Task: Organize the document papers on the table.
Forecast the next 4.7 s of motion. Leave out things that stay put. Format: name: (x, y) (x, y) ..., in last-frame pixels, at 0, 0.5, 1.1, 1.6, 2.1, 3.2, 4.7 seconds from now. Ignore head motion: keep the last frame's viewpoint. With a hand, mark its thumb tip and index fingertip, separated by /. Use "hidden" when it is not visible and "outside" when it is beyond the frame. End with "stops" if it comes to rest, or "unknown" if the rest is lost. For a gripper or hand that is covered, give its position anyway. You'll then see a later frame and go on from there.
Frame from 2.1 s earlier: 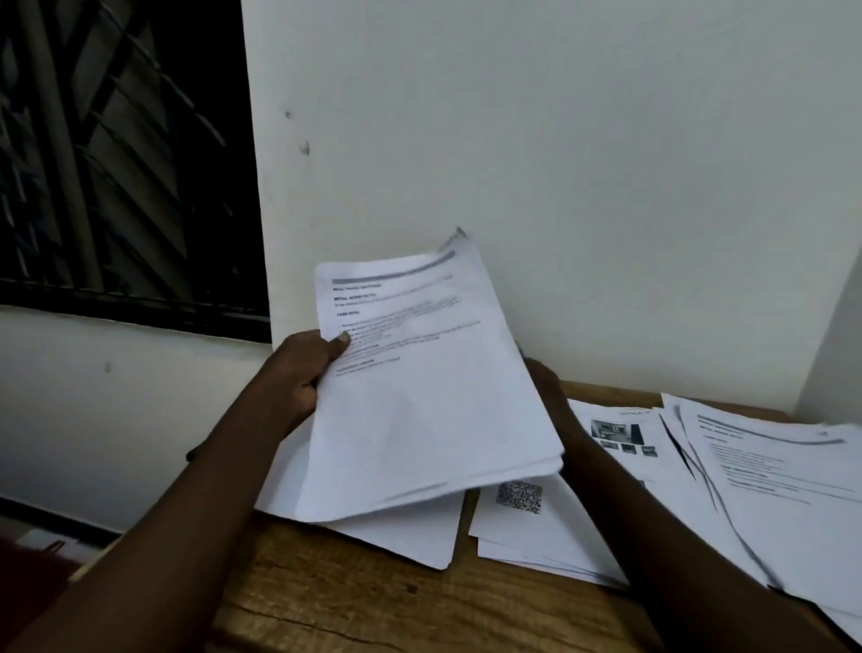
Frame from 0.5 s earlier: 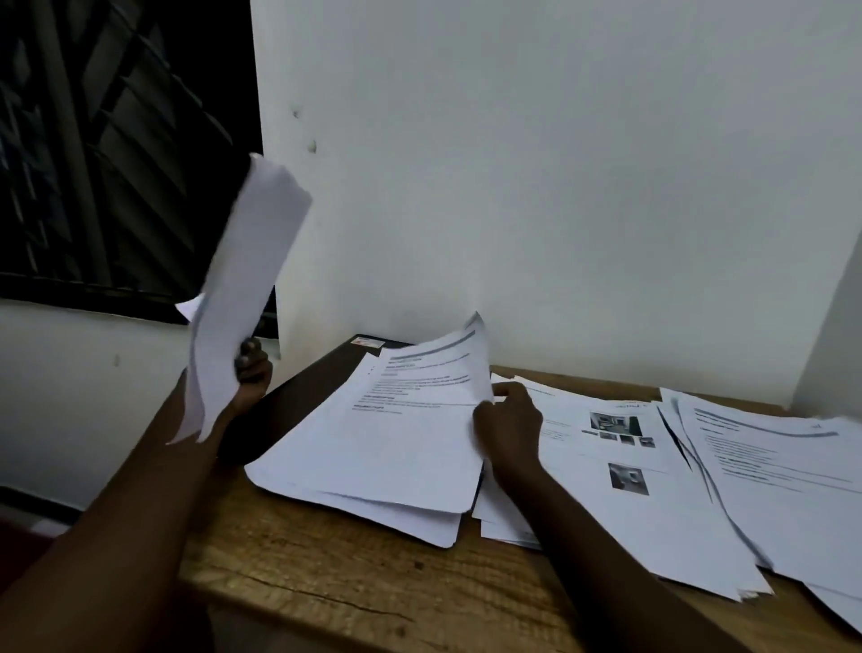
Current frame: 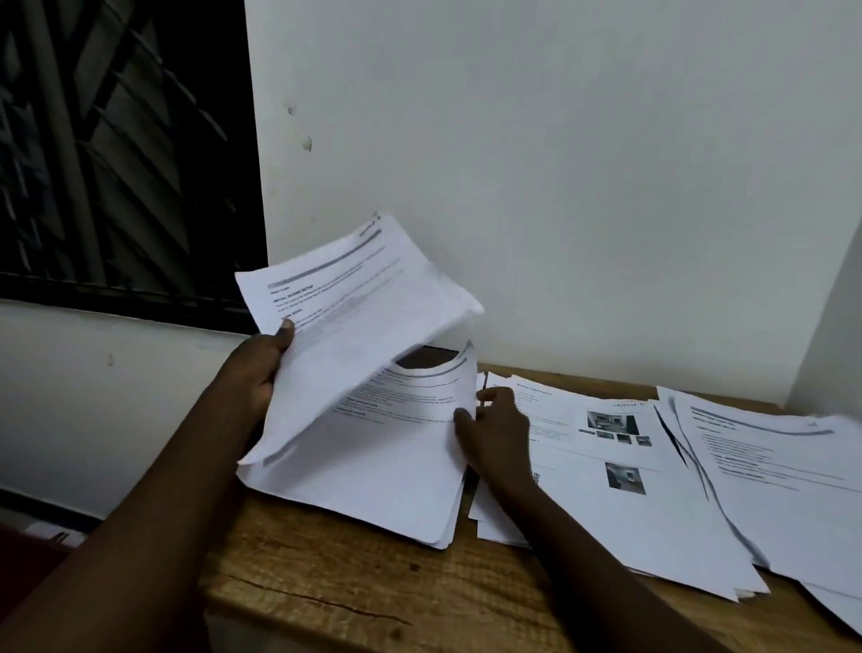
thin stack of printed text pages: (343, 323) (429, 418) (360, 361) (332, 338) (308, 318) (452, 472) (410, 457)
stack of pages with photos and QR codes: (606, 485) (606, 485) (606, 485) (606, 485) (606, 485) (606, 485) (777, 355)
left hand: (299, 320)/(312, 327) (374, 343)/(388, 341) (342, 315)/(362, 327) unknown
right hand: (461, 410)/(475, 398) (528, 341)/(501, 361) (538, 366)/(538, 376) (550, 372)/(551, 380) (469, 403)/(479, 418) (663, 403)/(679, 391) (751, 329)/(751, 316)

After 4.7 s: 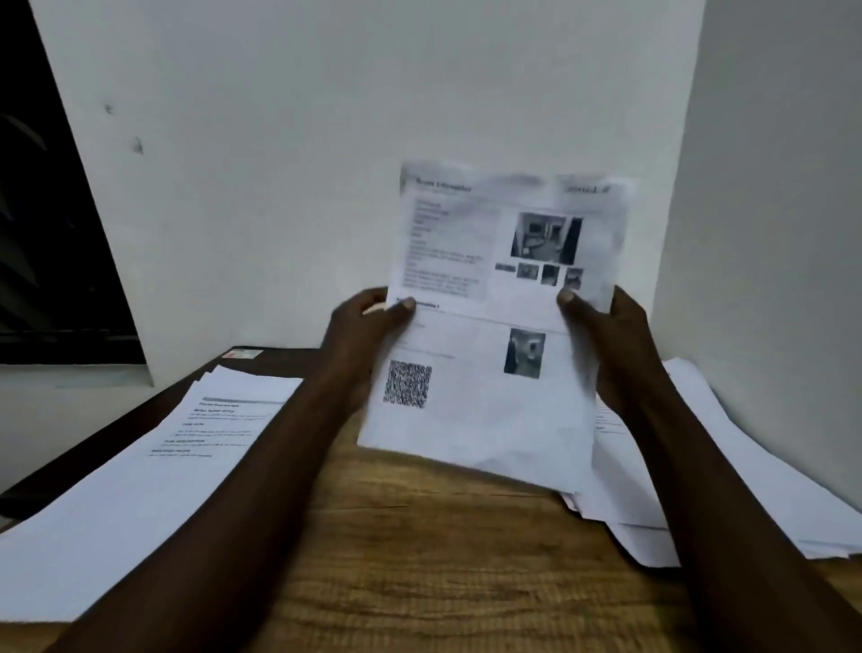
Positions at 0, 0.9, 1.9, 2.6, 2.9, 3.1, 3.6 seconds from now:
stack of pages with photos and QR codes: (492, 323) (375, 340) (364, 425) (371, 425) stops
left hand: (417, 306)/(411, 298) (337, 291)/(351, 285) (323, 384)/(331, 368) (310, 384)/(322, 371) stops
right hand: (558, 293)/(558, 282) (472, 285)/(451, 282) (450, 372)/(457, 373) (471, 351)/(465, 366) (478, 350)/(469, 355) (477, 354)/(470, 348) (466, 360)/(489, 333)

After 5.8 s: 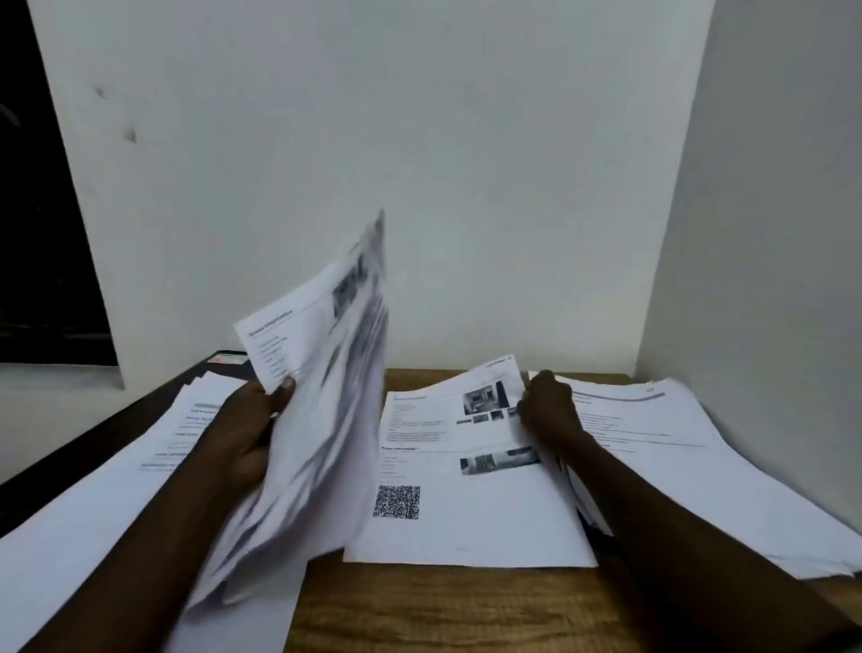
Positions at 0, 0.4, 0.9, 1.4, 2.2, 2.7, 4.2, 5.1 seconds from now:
stack of pages with photos and QR codes: (310, 417) (343, 432) (388, 447) (397, 430) (352, 462) (304, 360) (393, 459) (385, 470)
left hand: (292, 379)/(305, 372) (304, 385)/(312, 368) (312, 385)/(322, 372) (326, 377)/(340, 366) (306, 382)/(318, 371) (269, 372)/(292, 382) (332, 389)/(346, 384) (325, 372)/(355, 387)
right hand: (531, 399)/(537, 391) (517, 403)/(527, 396) (461, 342)/(457, 377) (461, 386)/(469, 368) (526, 368)/(519, 362) (540, 404)/(532, 399) (474, 382)/(458, 390) (472, 390)/(484, 387)

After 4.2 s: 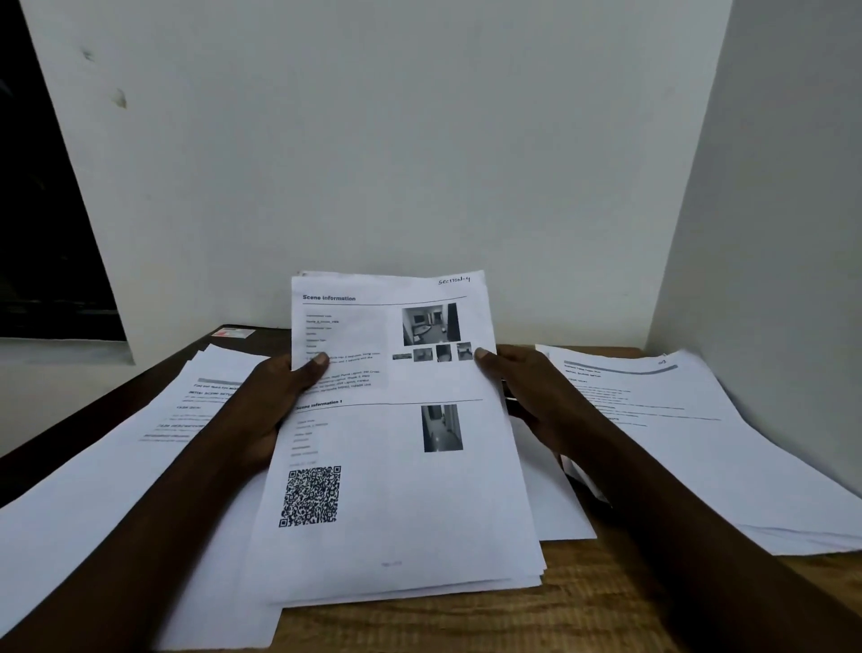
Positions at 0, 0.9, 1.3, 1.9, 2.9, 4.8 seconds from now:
stack of pages with photos and QR codes: (393, 431) (385, 441) (326, 366) (319, 344) (381, 427) (347, 357)
left hand: (330, 361)/(346, 355) (323, 343)/(354, 359) (266, 331)/(276, 358) (273, 339)/(310, 341) (318, 343)/(330, 347) (268, 333)/(286, 341)
right hand: (476, 353)/(460, 362) (474, 362)/(487, 359) unknown

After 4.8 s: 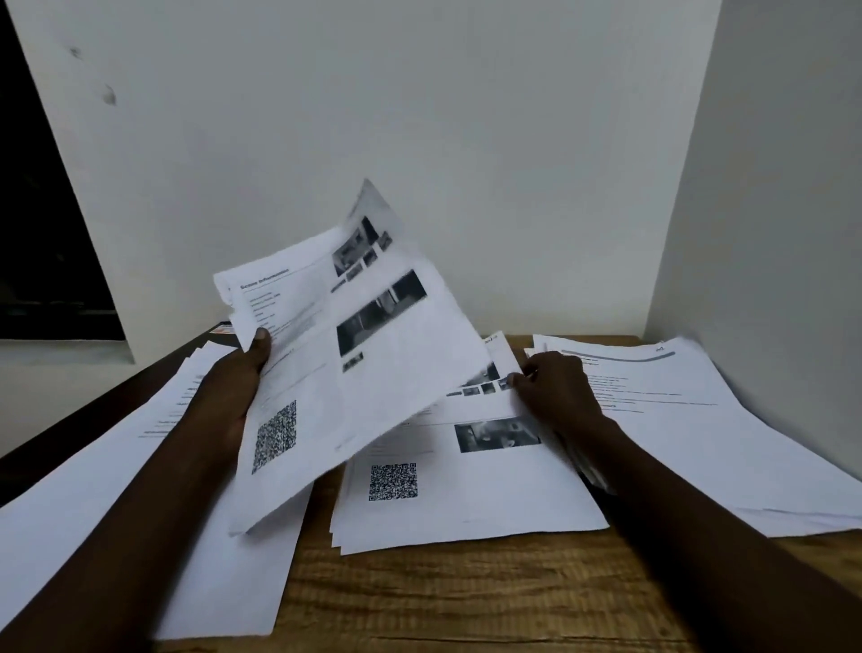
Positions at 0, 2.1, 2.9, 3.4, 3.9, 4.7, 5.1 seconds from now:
stack of pages with photos and QR codes: (343, 350) (304, 324) (428, 459) (447, 447) (452, 448) (436, 451) (437, 451)
left hand: (263, 327)/(283, 336) (270, 317)/(308, 354) (369, 380)/(360, 362) (378, 372)/(366, 348) (433, 417)/(416, 380) (418, 413)/(401, 388) (437, 410)/(414, 384)
right hand: (511, 374)/(517, 381) (518, 380)/(516, 371) (506, 361)/(506, 365) (516, 381)/(513, 376) (526, 390)/(534, 387) (525, 392)/(536, 388) (536, 370)/(528, 374)

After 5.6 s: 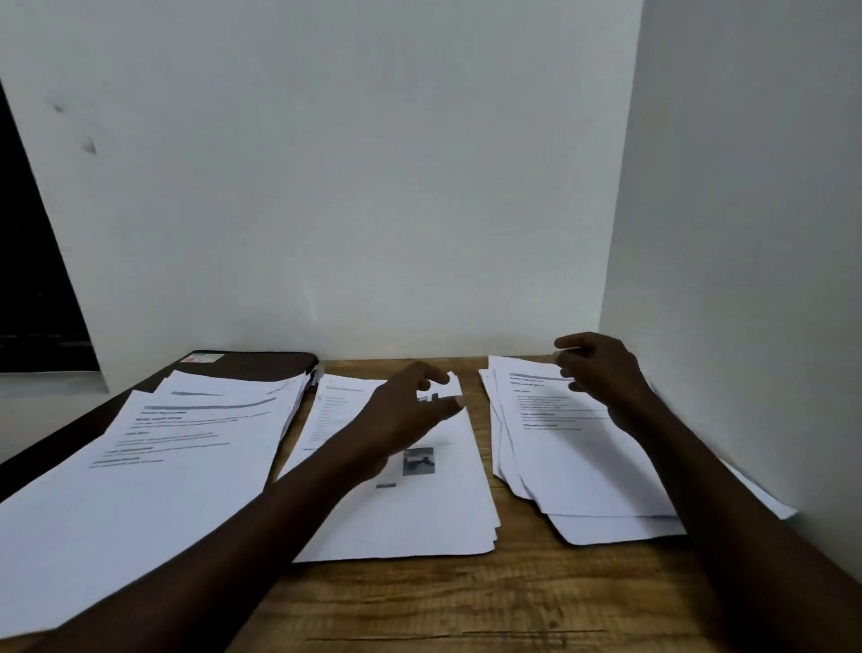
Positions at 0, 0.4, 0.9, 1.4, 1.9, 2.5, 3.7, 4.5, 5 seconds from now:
thick stack of printed text pages: (599, 444) (599, 444) (611, 441) (610, 443) (581, 383) (635, 252) (488, 448) (476, 455) (475, 452)
left hand: (464, 394)/(452, 375) (549, 391)/(520, 383) (530, 388)/(534, 387) (539, 382)/(542, 385) (521, 350)/(521, 331) (559, 239)/(534, 214) (433, 392)/(431, 382) (411, 397)/(414, 384) (416, 394)/(415, 384)
right hand: (558, 359)/(552, 346) (622, 361)/(615, 363) (611, 366)/(607, 374) (607, 368)/(605, 377) (608, 343)/(660, 332) (675, 221)/(680, 206) (512, 371)/(505, 388) (531, 387)/(515, 382) (535, 383)/(518, 379)

